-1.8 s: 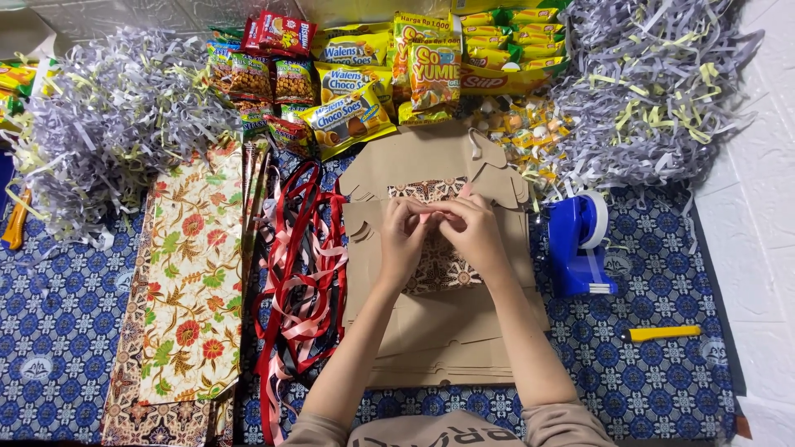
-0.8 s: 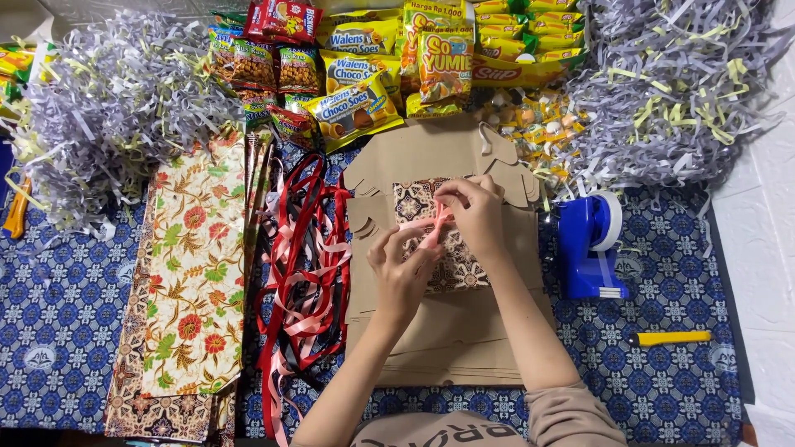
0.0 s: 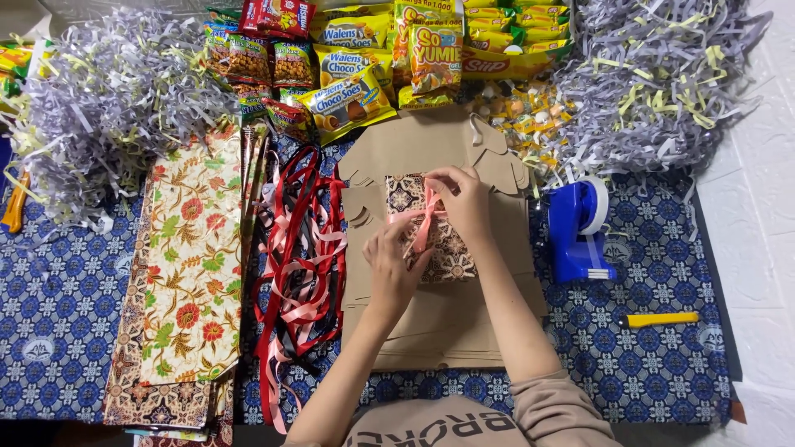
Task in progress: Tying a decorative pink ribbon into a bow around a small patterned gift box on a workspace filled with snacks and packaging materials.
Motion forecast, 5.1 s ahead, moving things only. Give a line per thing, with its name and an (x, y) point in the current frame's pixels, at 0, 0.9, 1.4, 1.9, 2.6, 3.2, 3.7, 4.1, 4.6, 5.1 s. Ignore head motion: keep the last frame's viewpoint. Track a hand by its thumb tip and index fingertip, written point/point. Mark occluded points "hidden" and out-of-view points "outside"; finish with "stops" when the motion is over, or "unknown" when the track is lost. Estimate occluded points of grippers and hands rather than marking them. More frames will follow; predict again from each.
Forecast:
pink ribbon: (430, 211) (426, 243) (428, 242) (432, 239) (435, 241) (427, 233) (436, 236) (435, 241) (427, 236) (424, 234)
left hand: (431, 251)/(410, 224) (443, 289)/(449, 278) (449, 292)/(444, 280) (434, 251)/(437, 230) (425, 249)/(433, 237) (426, 248)/(422, 222) (429, 250)/(432, 233) (428, 248)/(424, 227) (412, 248)/(410, 228) (409, 222)/(409, 219)
right hand: (424, 180)/(428, 177) (482, 245)/(469, 238) (483, 250)/(473, 245) (451, 276)/(458, 273) (470, 272)/(474, 275) (464, 244)/(427, 224) (436, 267)/(443, 236) (454, 252)/(457, 237) (427, 245)/(429, 230) (422, 234)/(433, 228)

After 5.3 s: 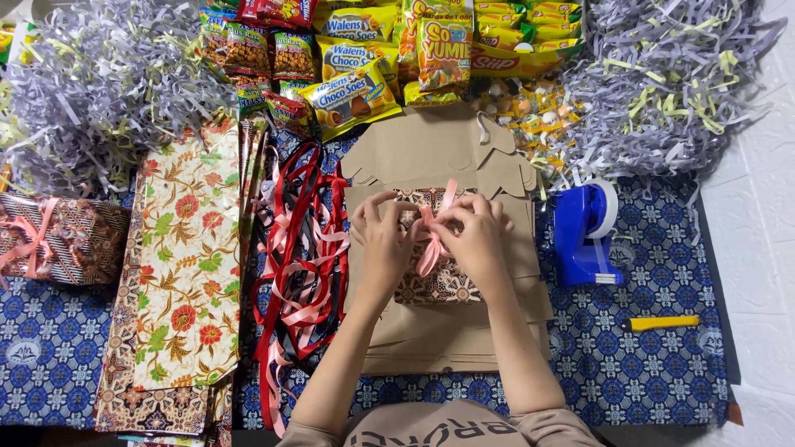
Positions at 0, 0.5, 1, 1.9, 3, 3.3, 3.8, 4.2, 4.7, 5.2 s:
left hand: (419, 221)/(413, 211) (427, 221)/(420, 219) (426, 229)/(423, 206) (426, 232)/(429, 218) (430, 256)/(420, 251) (436, 280)/(430, 255) (431, 255)/(419, 231) (435, 254)/(417, 228) (430, 251)/(428, 246) (424, 243)/(426, 238)
right hand: (431, 229)/(440, 227) (433, 234)/(439, 225) (438, 233)/(445, 231) (439, 236)/(444, 236) (456, 250)/(452, 246) (452, 258)/(449, 252) (436, 257)/(441, 240) (432, 253)/(441, 248) (442, 249)/(439, 250) (437, 245)/(436, 240)

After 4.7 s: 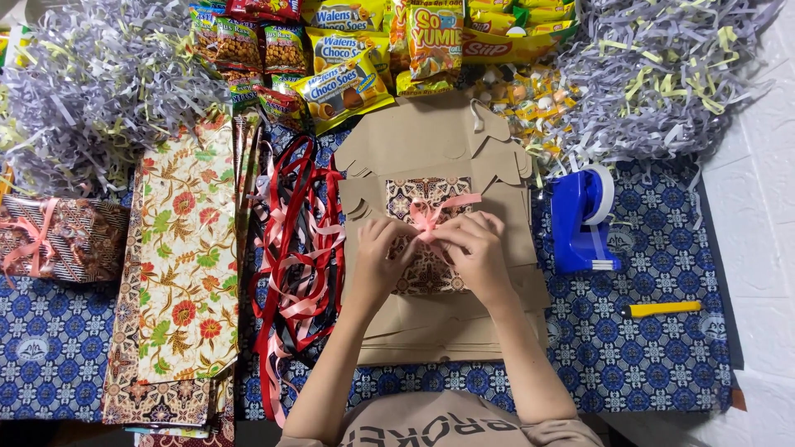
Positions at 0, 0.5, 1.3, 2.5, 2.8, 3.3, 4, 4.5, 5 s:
left hand: (422, 241)/(419, 236) (416, 232)/(418, 227) (414, 229)/(416, 227) (416, 239)/(420, 234) (417, 240)/(421, 237) (431, 259)/(429, 250) (421, 249)/(415, 252) (426, 247)/(432, 229) (433, 235)/(429, 229)
right hand: (434, 238)/(430, 239) (428, 234)/(426, 229) (438, 231)/(436, 224) (430, 248)/(430, 236) (431, 248)/(432, 232) (459, 239)/(433, 238) (463, 236)/(430, 232) (455, 213)/(442, 203) (453, 225)/(452, 222)

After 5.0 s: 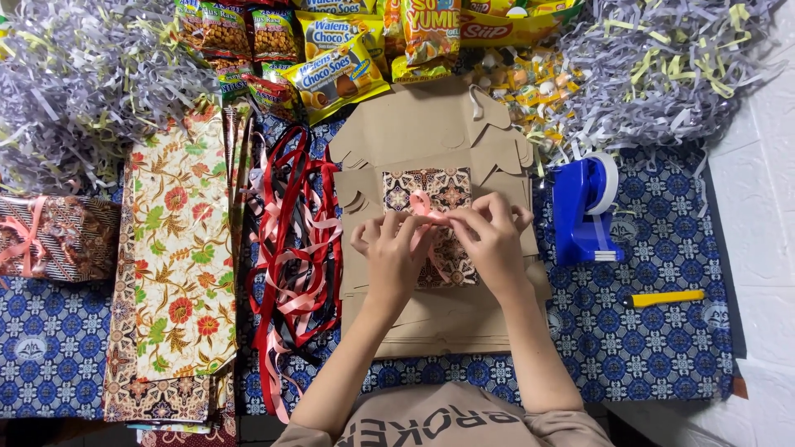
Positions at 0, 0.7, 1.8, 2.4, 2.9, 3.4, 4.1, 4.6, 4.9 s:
left hand: (431, 229)/(426, 223) (423, 228)/(424, 228) (411, 244)/(426, 230) (406, 247)/(427, 228) (406, 247)/(426, 223) (406, 244)/(408, 216) (417, 248)/(422, 220) (416, 241)/(421, 219) (404, 235)/(415, 216)
right hand: (452, 218)/(450, 215) (459, 209)/(458, 209) (439, 258)/(450, 253) (478, 232)/(480, 235) (486, 224)/(486, 221) (438, 233)/(421, 220) (445, 231)/(424, 222) (427, 229)/(431, 231) (424, 239)/(434, 233)

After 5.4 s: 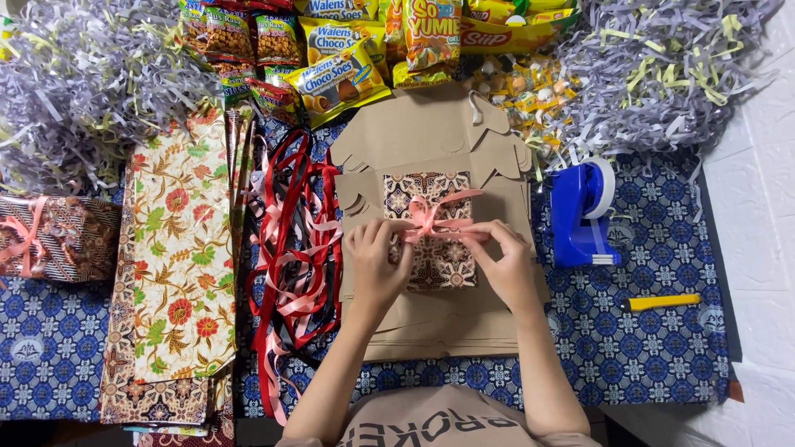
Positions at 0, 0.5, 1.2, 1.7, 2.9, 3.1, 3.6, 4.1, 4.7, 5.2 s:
left hand: (407, 245)/(411, 231) (407, 248)/(400, 233) (419, 244)/(416, 228) (423, 258)/(414, 247) (406, 258)/(409, 237) (423, 264)/(407, 237) (418, 237)/(409, 230) (418, 244)/(419, 248) (411, 244)/(417, 250) (429, 245)/(440, 235)
right hand: (459, 239)/(462, 235) (476, 232)/(478, 222) (423, 227)/(430, 232) (456, 237)/(433, 239) (430, 247)/(427, 241) (422, 245)/(423, 243) (423, 228)/(432, 232) (416, 231)/(434, 236) (440, 226)/(438, 221) (460, 219)/(451, 199)

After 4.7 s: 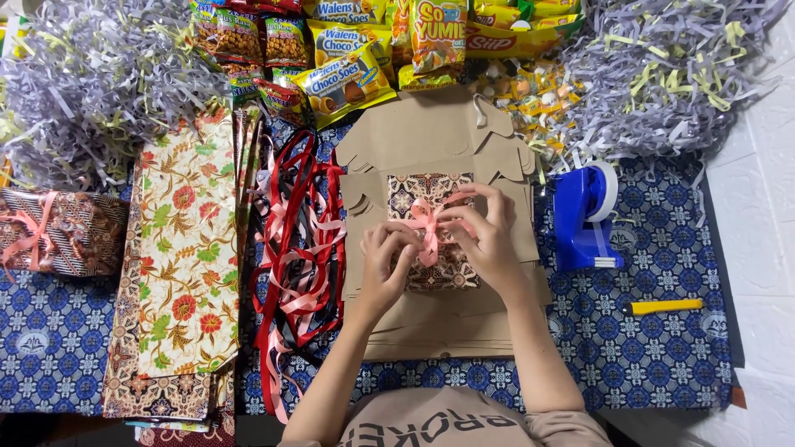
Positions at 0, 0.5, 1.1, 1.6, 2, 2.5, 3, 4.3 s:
left hand: (415, 244)/(420, 250) (432, 245)/(443, 236) (436, 248)/(443, 243) (434, 247)/(441, 245) (441, 247)/(439, 247) (439, 247)/(442, 242) (434, 252)/(416, 220) (409, 216)/(410, 196)
right hand: (444, 227)/(442, 221) (463, 220)/(454, 200) (450, 232)/(445, 207) (453, 284)/(462, 254) (471, 252)/(481, 255) (441, 250)/(442, 207) (458, 244)/(462, 218) (466, 242)/(442, 223)

